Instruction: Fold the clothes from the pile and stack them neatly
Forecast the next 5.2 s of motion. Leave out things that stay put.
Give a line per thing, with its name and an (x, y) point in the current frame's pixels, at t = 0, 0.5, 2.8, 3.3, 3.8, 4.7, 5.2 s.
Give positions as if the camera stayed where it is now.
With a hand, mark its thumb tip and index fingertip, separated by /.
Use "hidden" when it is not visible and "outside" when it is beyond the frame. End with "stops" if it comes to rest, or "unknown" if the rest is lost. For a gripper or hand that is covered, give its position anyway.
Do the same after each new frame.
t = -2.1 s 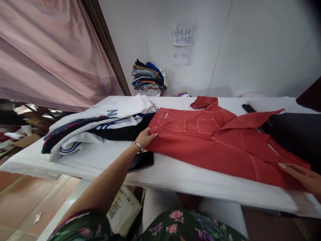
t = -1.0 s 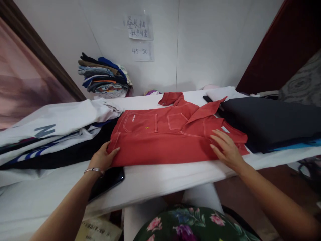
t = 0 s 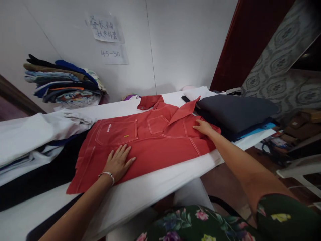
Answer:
left hand: (133, 158)/(130, 148) (131, 158)/(130, 149) (124, 146)/(123, 141) (115, 149)/(111, 145) unknown
right hand: (193, 126)/(195, 121) (192, 128)/(191, 123) (186, 142)/(183, 139) (194, 153)/(191, 146) (201, 157)/(197, 150) (173, 147)/(171, 137) (170, 141)/(170, 133)

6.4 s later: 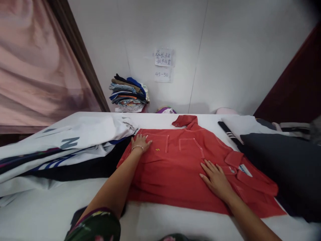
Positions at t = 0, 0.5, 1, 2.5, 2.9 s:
red long-sleeved shirt: (183, 166) (180, 168) (181, 166) (183, 165) (175, 169)
right hand: (201, 175)/(200, 164) (209, 135)/(207, 134) (199, 124)/(199, 122) (220, 59)/(218, 75) (181, 178)/(173, 175)

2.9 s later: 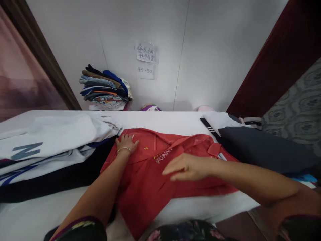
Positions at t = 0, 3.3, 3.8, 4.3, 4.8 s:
red long-sleeved shirt: (168, 164) (176, 169) (178, 173) (175, 175) (174, 169)
left hand: (138, 140)/(132, 136) (134, 154)/(135, 147) (200, 205)/(194, 164) (172, 189)/(166, 165) (143, 196)/(149, 185)
right hand: (173, 171)/(165, 170) (262, 165)/(256, 164) (231, 143)/(230, 146) (194, 159)/(190, 158) (222, 160)/(218, 150)

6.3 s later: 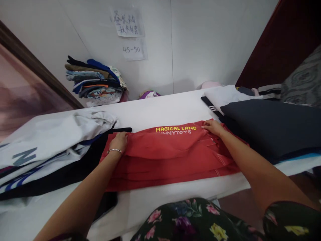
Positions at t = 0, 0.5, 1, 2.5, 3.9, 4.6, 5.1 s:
left hand: (127, 136)/(128, 136) (169, 160)/(170, 155) (177, 159)/(177, 162) (147, 150)/(142, 143) stops
right hand: (201, 127)/(203, 128) (198, 140)/(189, 135) (198, 139)/(188, 134) (191, 138)/(191, 130) (206, 118)/(210, 119) (191, 133)/(191, 126) (186, 142)/(185, 135)

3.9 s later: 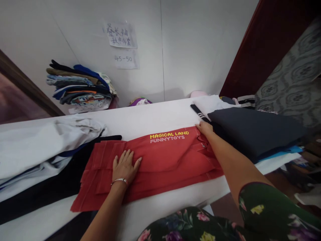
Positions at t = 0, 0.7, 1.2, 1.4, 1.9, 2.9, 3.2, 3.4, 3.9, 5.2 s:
red long-sleeved shirt: (160, 163) (159, 163) (159, 163) (159, 163) (159, 163) (165, 166) (166, 167) (166, 165) (167, 165) (164, 162)
left hand: (139, 159)/(133, 152) (139, 158)/(134, 152) (140, 158)/(135, 152) (138, 159)/(135, 153) (134, 160)/(134, 154) (108, 165)/(99, 160) (105, 165)/(99, 156) (104, 165)/(98, 159) (95, 174)/(86, 170) (104, 177)/(103, 177)
right hand: (196, 124)/(199, 125) (182, 139)/(183, 132) (179, 148)/(177, 141) (179, 148)/(178, 141) (167, 164)/(165, 152) stops

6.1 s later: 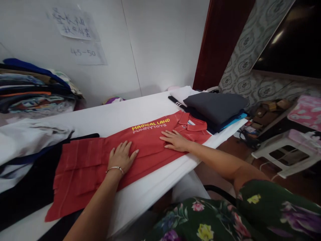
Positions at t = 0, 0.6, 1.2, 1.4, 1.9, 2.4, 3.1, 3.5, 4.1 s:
left hand: (136, 150)/(131, 142) (137, 149)/(131, 142) (136, 150)/(131, 142) (136, 150)/(131, 143) (136, 150)/(131, 144) (136, 150)/(130, 144) (129, 148)/(128, 145) (119, 149)/(117, 148) (117, 150)/(118, 149)
right hand: (165, 147)/(160, 137) (201, 132)/(198, 130) (198, 135)/(196, 135) (199, 136)/(195, 134) (161, 134)/(160, 127) (170, 122)/(170, 118) (178, 118)/(175, 115) (179, 117)/(177, 115) (167, 129)/(164, 127)

